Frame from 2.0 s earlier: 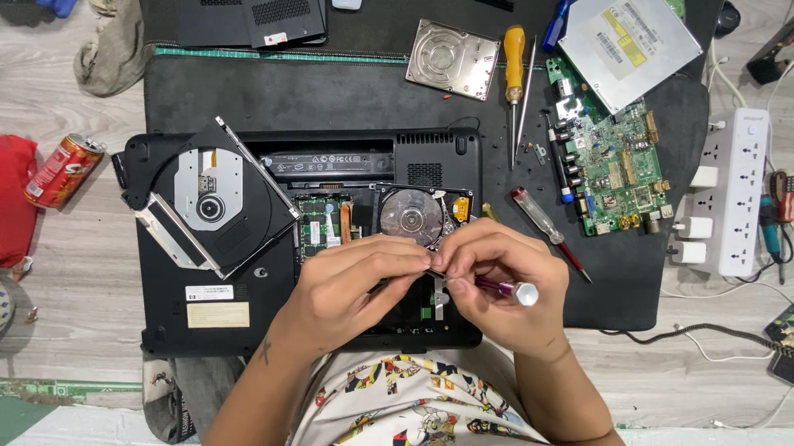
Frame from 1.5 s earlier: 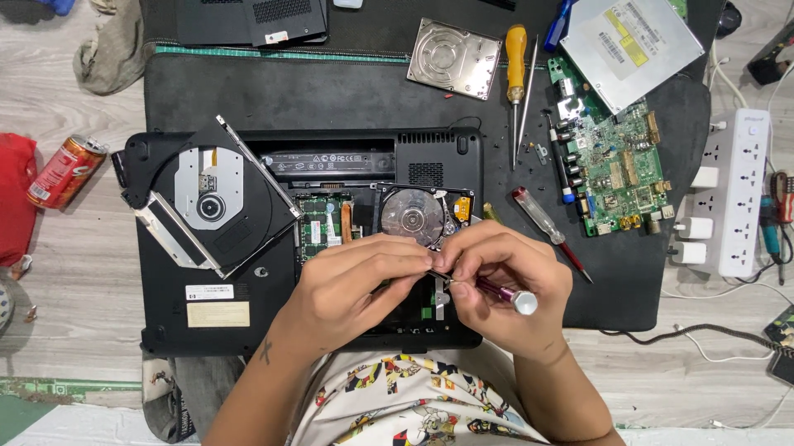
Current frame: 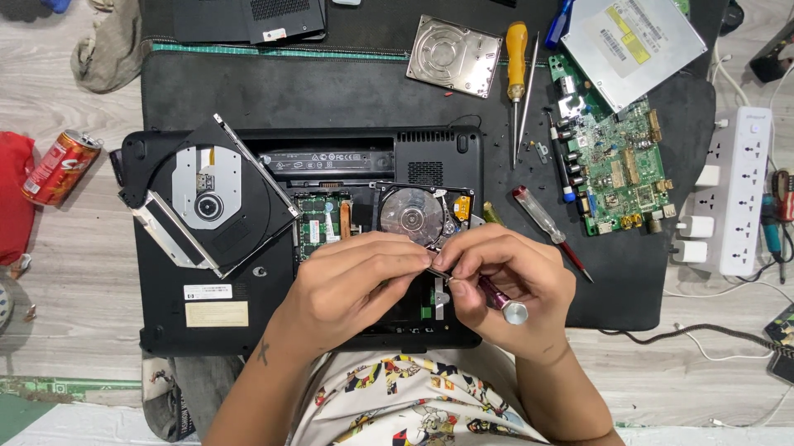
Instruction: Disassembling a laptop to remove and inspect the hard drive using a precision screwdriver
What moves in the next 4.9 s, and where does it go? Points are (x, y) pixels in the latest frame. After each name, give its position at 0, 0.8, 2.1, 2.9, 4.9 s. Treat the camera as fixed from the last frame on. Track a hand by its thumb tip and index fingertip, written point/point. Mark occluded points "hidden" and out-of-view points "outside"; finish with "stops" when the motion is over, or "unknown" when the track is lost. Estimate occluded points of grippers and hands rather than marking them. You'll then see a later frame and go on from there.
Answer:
purple precision screwdriver: (495, 296) (546, 264) (567, 226) hidden hidden
curved silver tweezers: hidden hidden (418, 276) hidden (337, 80)
left hand: (418, 266)/(429, 268) (391, 247)/(403, 236) (458, 297)/(456, 300) (424, 161)/(423, 151) (123, 1)/(136, 4)
right hand: (448, 273)/(460, 278) (489, 236)/(493, 239) (480, 310)/(466, 297) (500, 218)/(502, 222) (474, 206)/(488, 206)

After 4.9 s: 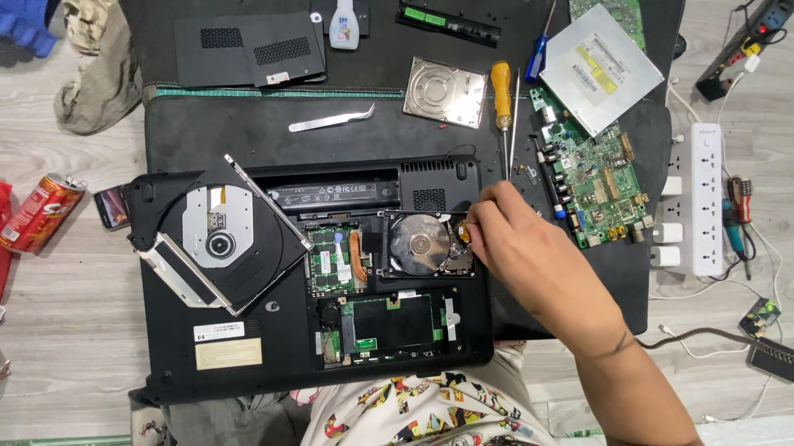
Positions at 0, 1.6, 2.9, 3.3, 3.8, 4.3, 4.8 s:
left hand: (117, 49)/(129, 50) (321, 374)/(322, 344) (466, 280)/(471, 229) stops
right hand: (469, 227)/(482, 226) (484, 217)/(483, 218) (472, 235)/(473, 219) (478, 227)/(476, 217) (476, 218)/(479, 219) (486, 215)/(477, 210) (489, 232)/(474, 217)

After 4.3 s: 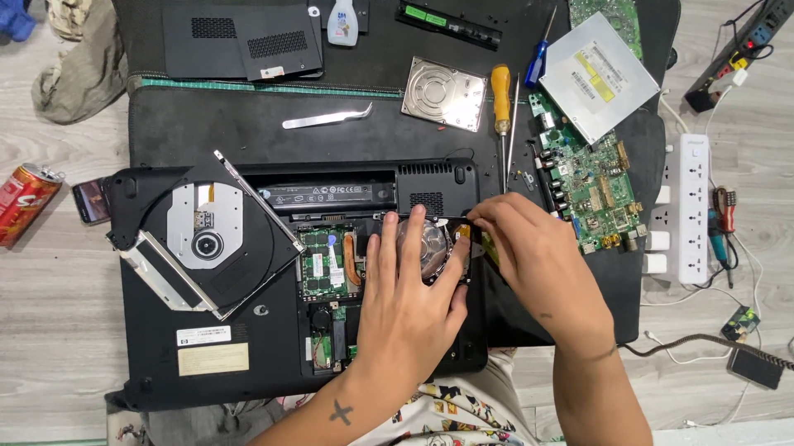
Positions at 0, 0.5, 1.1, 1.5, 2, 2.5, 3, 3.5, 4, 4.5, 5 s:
purple precision screwdriver: hidden hidden (558, 251) (558, 254) (550, 239) (582, 217) (523, 210) (517, 209) (527, 211) (514, 213) (523, 211)
right hand: (482, 224)/(473, 218) (485, 242)/(470, 226) (546, 250)/(548, 228) (528, 250)/(541, 235) (551, 244)/(550, 231) (591, 229)/(591, 216) (525, 216)/(533, 198) (520, 215)/(530, 198) (530, 213)/(548, 201) (515, 217)/(532, 204) (523, 212)/(542, 204)

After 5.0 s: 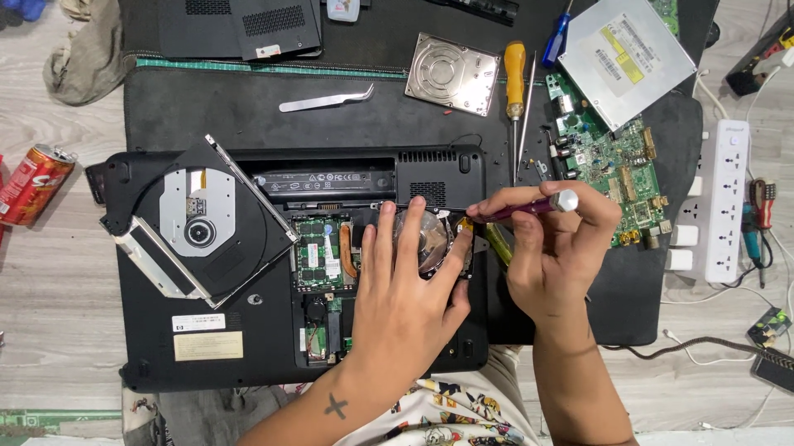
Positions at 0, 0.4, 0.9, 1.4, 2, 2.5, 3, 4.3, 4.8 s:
purple precision screwdriver: (526, 208) (514, 219) (515, 223) (566, 232) (482, 234) (483, 231) (542, 222) (505, 217) (507, 220)
right hand: (526, 210)/(548, 201) (512, 224)/(536, 212) (513, 222)/(531, 219) (546, 233)/(539, 224) (476, 233)/(472, 221) (483, 227)/(474, 218) (521, 221)/(520, 212) (479, 220)/(528, 194) (480, 217)/(526, 204)

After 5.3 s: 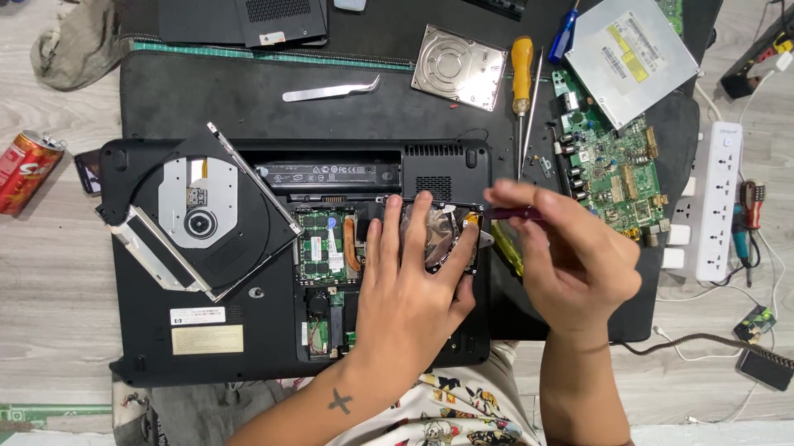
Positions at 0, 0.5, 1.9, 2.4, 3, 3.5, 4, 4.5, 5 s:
purple precision screwdriver: (519, 213) (530, 212) (564, 199) (650, 213) (681, 224) (663, 221) (656, 222) (647, 220) (643, 219)
left hand: (460, 272)/(473, 225) (458, 272)/(472, 226) (462, 273)/(475, 227) (464, 273)/(480, 216) (475, 62)/(462, 76) (456, 62)/(477, 68) (478, 53)/(470, 65) (467, 63)/(478, 66) (473, 60)/(470, 72)
right hand: (526, 216)/(538, 197) (496, 211)/(543, 188) (553, 198)/(593, 166) (662, 204)/(729, 182) (678, 216)/(747, 204) (663, 213)/(723, 201) (657, 213)/(705, 200) (648, 212)/(698, 202) (646, 211)/(692, 202)

